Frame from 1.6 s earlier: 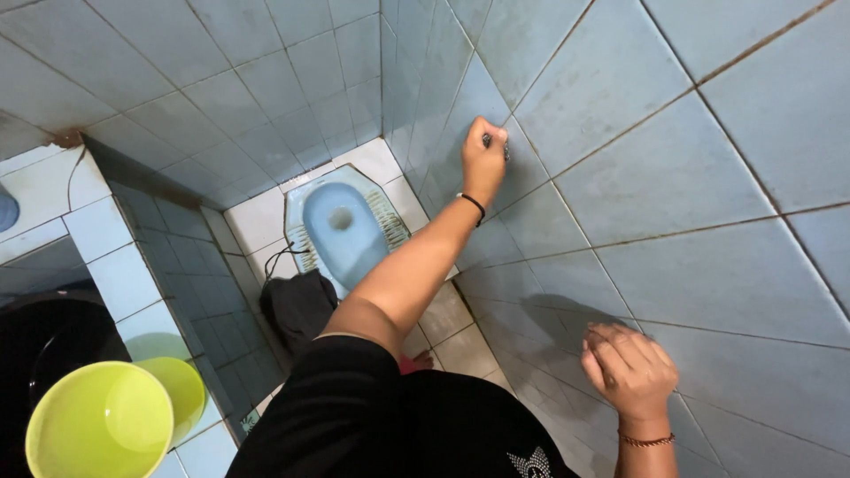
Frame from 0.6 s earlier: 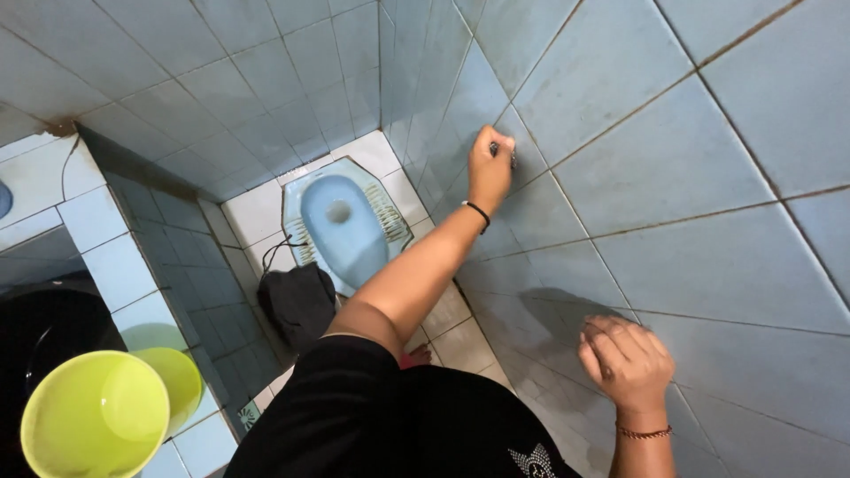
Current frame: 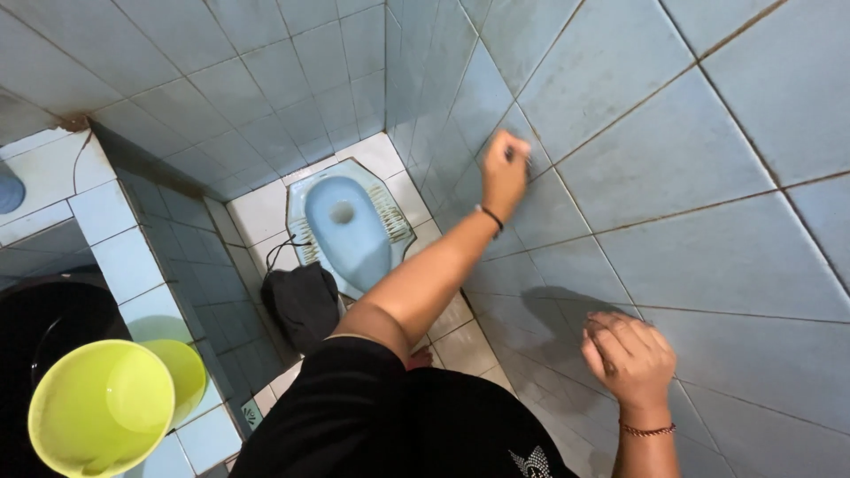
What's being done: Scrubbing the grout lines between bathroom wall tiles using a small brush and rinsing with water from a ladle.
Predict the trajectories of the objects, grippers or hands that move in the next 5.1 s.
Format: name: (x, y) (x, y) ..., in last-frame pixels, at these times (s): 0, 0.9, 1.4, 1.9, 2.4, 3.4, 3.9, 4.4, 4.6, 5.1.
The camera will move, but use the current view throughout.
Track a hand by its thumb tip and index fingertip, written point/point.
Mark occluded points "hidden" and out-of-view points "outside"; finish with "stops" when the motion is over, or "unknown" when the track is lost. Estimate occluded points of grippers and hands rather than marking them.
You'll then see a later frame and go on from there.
small dark scrubbing brush: (515, 158) (518, 162) (512, 150) (519, 155) (524, 169) (529, 175) (519, 152) (533, 173) (521, 153) (528, 162)
left hand: (522, 147)/(517, 155) (526, 148)/(520, 159) (521, 140)/(514, 150) (527, 149)/(524, 160) (529, 149)/(526, 160) (533, 154)/(530, 166) (529, 143)/(524, 154) (539, 155)/(534, 167) (532, 145)/(527, 158) (533, 143)/(530, 156)

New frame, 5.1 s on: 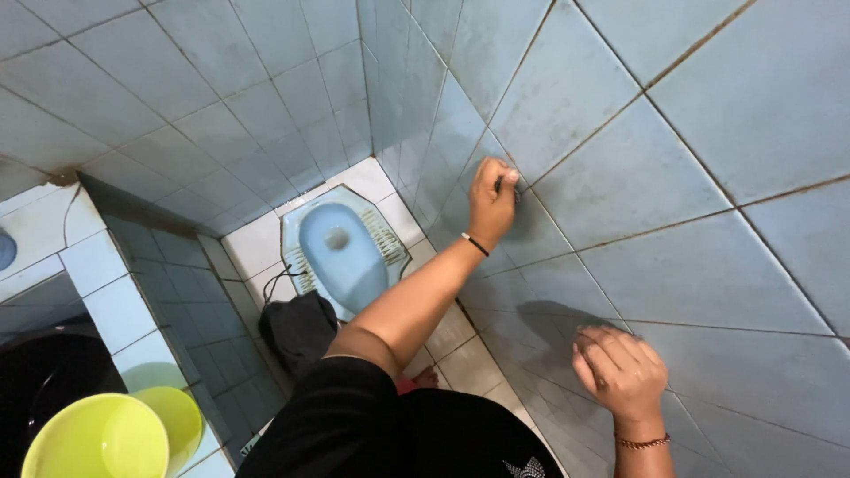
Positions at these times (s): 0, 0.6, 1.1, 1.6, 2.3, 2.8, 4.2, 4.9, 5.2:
small dark scrubbing brush: (506, 189) (481, 158) (479, 164) (499, 170) (481, 167) (489, 181) (485, 176) (495, 186) (485, 173)
left hand: (508, 171)/(508, 183) (489, 150)/(485, 159) (487, 150)/(484, 161) (503, 160)/(501, 171) (488, 159)/(487, 168) stops

